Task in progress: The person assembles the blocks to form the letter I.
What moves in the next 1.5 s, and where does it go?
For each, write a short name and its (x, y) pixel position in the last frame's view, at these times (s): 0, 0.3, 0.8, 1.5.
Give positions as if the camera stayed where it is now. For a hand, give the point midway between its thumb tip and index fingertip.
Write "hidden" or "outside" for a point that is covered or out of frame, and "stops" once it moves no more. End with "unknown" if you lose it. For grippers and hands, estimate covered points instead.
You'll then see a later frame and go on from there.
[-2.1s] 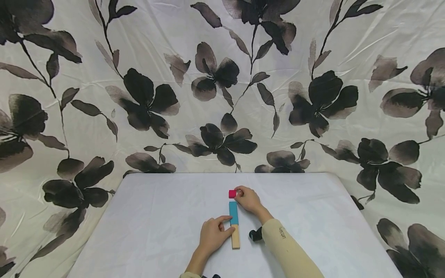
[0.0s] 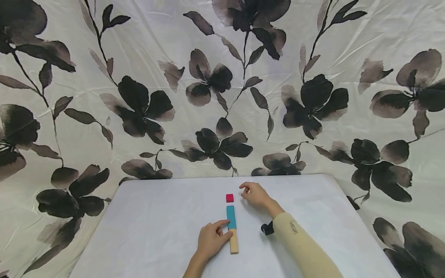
left hand: (225, 225) (223, 223) (214, 221) (147, 197)
right hand: (234, 190) (238, 182) (252, 169) (278, 165)

